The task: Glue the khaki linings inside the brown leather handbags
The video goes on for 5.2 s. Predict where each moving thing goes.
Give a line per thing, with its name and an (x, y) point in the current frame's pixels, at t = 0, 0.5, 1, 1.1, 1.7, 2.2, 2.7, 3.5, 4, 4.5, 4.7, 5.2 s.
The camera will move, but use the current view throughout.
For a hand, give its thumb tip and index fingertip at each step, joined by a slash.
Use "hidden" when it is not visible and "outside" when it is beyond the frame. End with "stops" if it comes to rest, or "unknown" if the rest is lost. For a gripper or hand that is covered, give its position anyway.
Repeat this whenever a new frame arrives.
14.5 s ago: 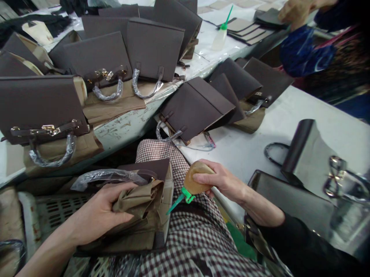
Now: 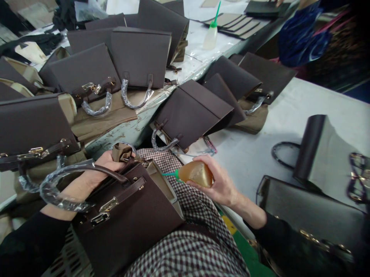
brown leather handbag with khaki lining: hidden (128, 216) (123, 216) (122, 213) (121, 210) (124, 224) (124, 230) (121, 261) (123, 258) (125, 255) stops
amber glue bottle with green nozzle: (195, 174) (196, 184) (197, 181) (200, 177) (211, 176) (196, 175) (199, 180) (207, 193) (205, 196) (200, 193) (205, 189) (205, 201)
right hand: (188, 183)/(194, 162) (190, 192)/(189, 173) (191, 186)/(193, 172) (194, 179)/(197, 168) (207, 177)/(210, 166) (188, 181)/(191, 165) (191, 187)/(194, 171) (199, 195)/(202, 181) (199, 194)/(203, 190) (193, 190)/(200, 188) (199, 186)/(204, 187) (198, 197)/(195, 198)

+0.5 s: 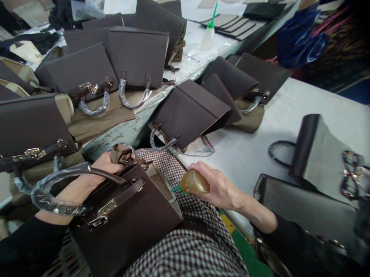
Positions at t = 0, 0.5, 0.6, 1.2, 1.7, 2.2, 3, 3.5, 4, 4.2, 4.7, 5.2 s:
brown leather handbag with khaki lining: (126, 215) (121, 216) (120, 213) (119, 210) (122, 223) (122, 230) (119, 260) (122, 257) (124, 254) (124, 253) (125, 253) (123, 259)
amber glue bottle with green nozzle: (194, 182) (195, 180) (198, 175) (209, 175) (194, 174) (197, 179) (205, 191) (203, 195) (198, 192) (203, 188) (202, 200) (210, 231)
left hand: (132, 167)/(134, 157) (128, 170)/(129, 158) (122, 171)/(122, 157) (116, 190)/(113, 175) (123, 214)/(123, 207) (125, 217)/(125, 210) outside unknown
right hand: (188, 191)/(187, 172) (189, 185)/(191, 171) (192, 178)/(195, 167) (204, 175)/(208, 165) (186, 180)/(189, 164) (189, 185)/(192, 170) (197, 194)/(200, 179) (197, 193)/(201, 188) (191, 189)/(198, 187) (197, 185)/(202, 185) (196, 195)/(194, 196) (206, 225)/(196, 222)

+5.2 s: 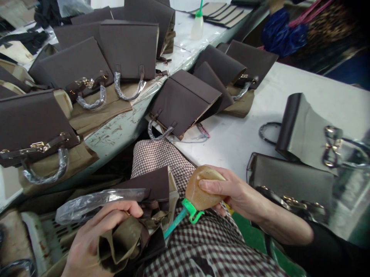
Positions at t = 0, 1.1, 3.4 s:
brown leather handbag with khaki lining: (132, 217) (134, 212) (122, 189)
amber glue bottle with green nozzle: (203, 189) (204, 175) (209, 159)
left hand: (131, 223)/(132, 225) (127, 225)/(133, 217) (117, 176)/(113, 166)
right hand: (199, 183)/(192, 186) (198, 171)/(197, 172) (207, 155)/(206, 154)

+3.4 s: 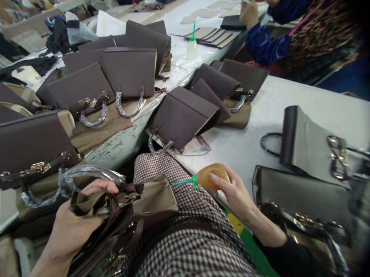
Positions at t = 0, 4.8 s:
amber glue bottle with green nozzle: (212, 177) (326, 200)
right hand: (209, 173)/(208, 171) (349, 198)/(306, 184)

